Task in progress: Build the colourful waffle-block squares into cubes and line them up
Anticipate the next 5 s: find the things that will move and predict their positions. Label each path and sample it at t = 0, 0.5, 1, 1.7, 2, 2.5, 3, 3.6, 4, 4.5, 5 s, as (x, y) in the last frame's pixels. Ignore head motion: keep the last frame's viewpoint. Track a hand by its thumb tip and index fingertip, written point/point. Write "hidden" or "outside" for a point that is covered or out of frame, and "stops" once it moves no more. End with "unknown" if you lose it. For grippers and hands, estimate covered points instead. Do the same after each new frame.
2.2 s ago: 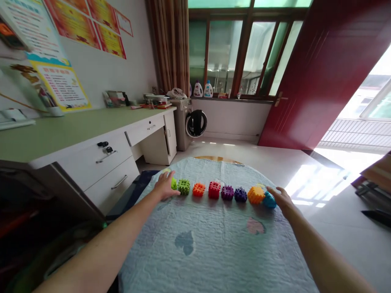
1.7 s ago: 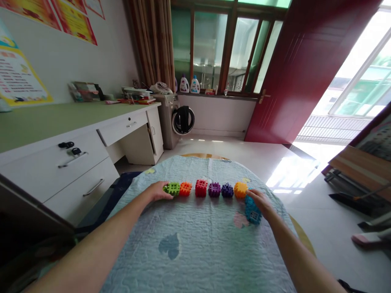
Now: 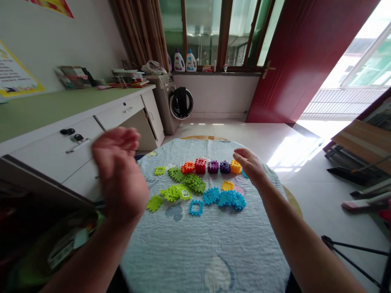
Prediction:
lime green waffle-block stack: (171, 195) (171, 195) (171, 195) (171, 195) (171, 195) (159, 199) hidden hidden hidden hidden hidden
dark green waffle-block stack: (189, 181) (189, 181) (189, 181) (189, 181) (189, 181) (182, 208) hidden hidden hidden hidden hidden
orange waffle-block stack: (188, 168) (191, 171) (187, 173) (185, 183) (187, 181) (183, 190) hidden hidden hidden hidden hidden
red waffle-block stack: (200, 166) (200, 169) (206, 191) (198, 206) (199, 212) (200, 210) hidden hidden hidden hidden hidden
purple waffle-block stack: (213, 167) (213, 167) (210, 175) (209, 192) (208, 180) (210, 188) hidden hidden hidden hidden hidden
dark indigo waffle-block stack: (225, 167) (224, 168) (221, 171) (217, 172) (217, 172) (222, 183) hidden hidden hidden hidden hidden
yellow waffle-block stack: (236, 167) (233, 170) (236, 181) (235, 181) (235, 181) (236, 187) hidden hidden hidden hidden hidden
pile of colourful waffle-block squares: hidden hidden hidden hidden hidden hidden (205, 201) (209, 205) (203, 203) (199, 204) (195, 210)
right hand: (234, 154)/(234, 153) (222, 158)/(223, 162) (210, 198)/(206, 187) (190, 179)/(192, 170) (195, 198)/(190, 193) (220, 179)/(224, 169) (205, 196)/(204, 181) (235, 177)/(237, 171) (224, 207)/(224, 190) (217, 232)/(221, 196) (195, 206)/(201, 184)

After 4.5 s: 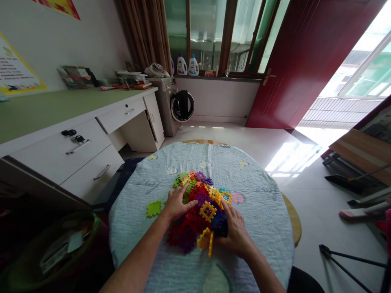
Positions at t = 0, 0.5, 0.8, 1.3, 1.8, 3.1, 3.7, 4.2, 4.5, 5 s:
pile of colourful waffle-block squares: (199, 210) (194, 216) (193, 221) (193, 220) (200, 218) (192, 226) (195, 225) (193, 223) (192, 223) (193, 220)
left hand: (195, 201)/(189, 184) (182, 200)/(180, 186) (192, 271)/(200, 250) (180, 231)/(181, 224) (186, 182)/(180, 176) (175, 236)/(186, 221) (183, 195)/(175, 180) (204, 219)/(215, 204) outside/(231, 265) (207, 263)/(211, 247)
right hand: (216, 239)/(221, 202) (195, 212)/(201, 190) (194, 179)/(199, 174) (199, 204)/(193, 204) (221, 208)/(226, 194) (194, 203)/(194, 200) (223, 259)/(218, 207) (219, 226)/(216, 204) (232, 214)/(224, 197) (223, 221)/(217, 220)

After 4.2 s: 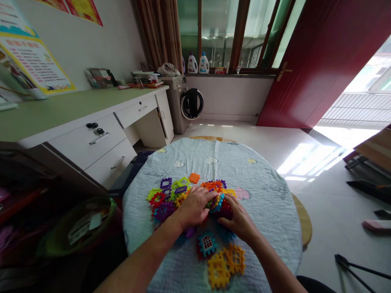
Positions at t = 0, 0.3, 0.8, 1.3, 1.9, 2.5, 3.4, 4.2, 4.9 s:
pile of colourful waffle-block squares: (197, 213) (195, 213) (197, 210) (197, 211) (200, 212) (197, 210) (200, 211) (204, 212) (211, 216)
left hand: (207, 210)/(219, 196) (225, 285)/(231, 256) (208, 251)/(212, 237) (195, 223)/(193, 204) (186, 206)/(184, 192) (214, 219)/(216, 198) (176, 202)/(171, 191) (189, 170)/(184, 169) (222, 175)/(218, 170)
right hand: (222, 219)/(220, 197) (235, 208)/(228, 191) (226, 214)/(220, 213) (211, 210)/(210, 190) (228, 212)/(222, 208) (226, 218)/(231, 190) (233, 236)/(231, 201) (230, 208)/(231, 195) (241, 202)/(240, 205)

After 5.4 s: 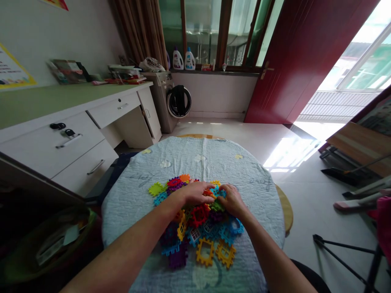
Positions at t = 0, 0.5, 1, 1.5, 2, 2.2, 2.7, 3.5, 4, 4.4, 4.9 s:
light blue waffle-block square: (218, 192) (223, 195) (231, 194) (233, 198) (234, 195) (236, 193) stops
left hand: (213, 201)/(216, 189) (149, 217)/(146, 207) (161, 211)/(160, 200) (154, 200)/(153, 194) (156, 202)/(154, 196) stops
right hand: (220, 197)/(218, 192) (224, 201)/(220, 187) (233, 201)/(228, 186) (229, 200)/(230, 198) (236, 196)/(234, 203) (244, 190)/(240, 197) (246, 193)/(243, 193) (232, 191)/(238, 186) (233, 193)/(240, 187) stops

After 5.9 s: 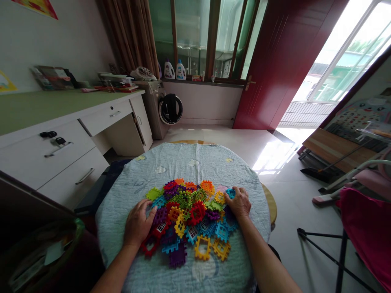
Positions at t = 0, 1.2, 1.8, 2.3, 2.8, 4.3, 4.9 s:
light blue waffle-block square: (230, 193) (238, 203) (247, 226) (247, 221) (254, 189) (242, 184) (242, 183)
left hand: (155, 207)/(152, 203) (155, 219)/(153, 214) (150, 240)/(149, 232) stops
right hand: (226, 193)/(233, 189) (233, 201)/(238, 196) (239, 216)/(244, 209) (240, 216)/(243, 209) (246, 187)/(252, 182) (235, 186)/(244, 178) (237, 186)/(243, 178)

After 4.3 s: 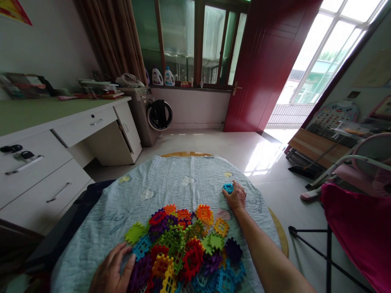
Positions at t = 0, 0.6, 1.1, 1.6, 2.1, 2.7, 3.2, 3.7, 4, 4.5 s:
left hand: (133, 257)/(130, 250) (133, 258)/(131, 250) (134, 257)/(132, 249) (133, 257)/(131, 249) (134, 256)/(132, 247) (111, 236)/(108, 229) (111, 235)/(107, 228) (108, 236)/(106, 227) (108, 236)/(105, 228) (105, 235)/(101, 229)
right hand: (225, 190)/(233, 181) (226, 190)/(232, 181) (226, 190)/(234, 181) (230, 190)/(239, 182) (240, 205)/(247, 197) (238, 218)/(242, 210) (235, 216)/(239, 209) (233, 217)/(237, 209) (233, 216)/(237, 208) (230, 214)/(234, 207)

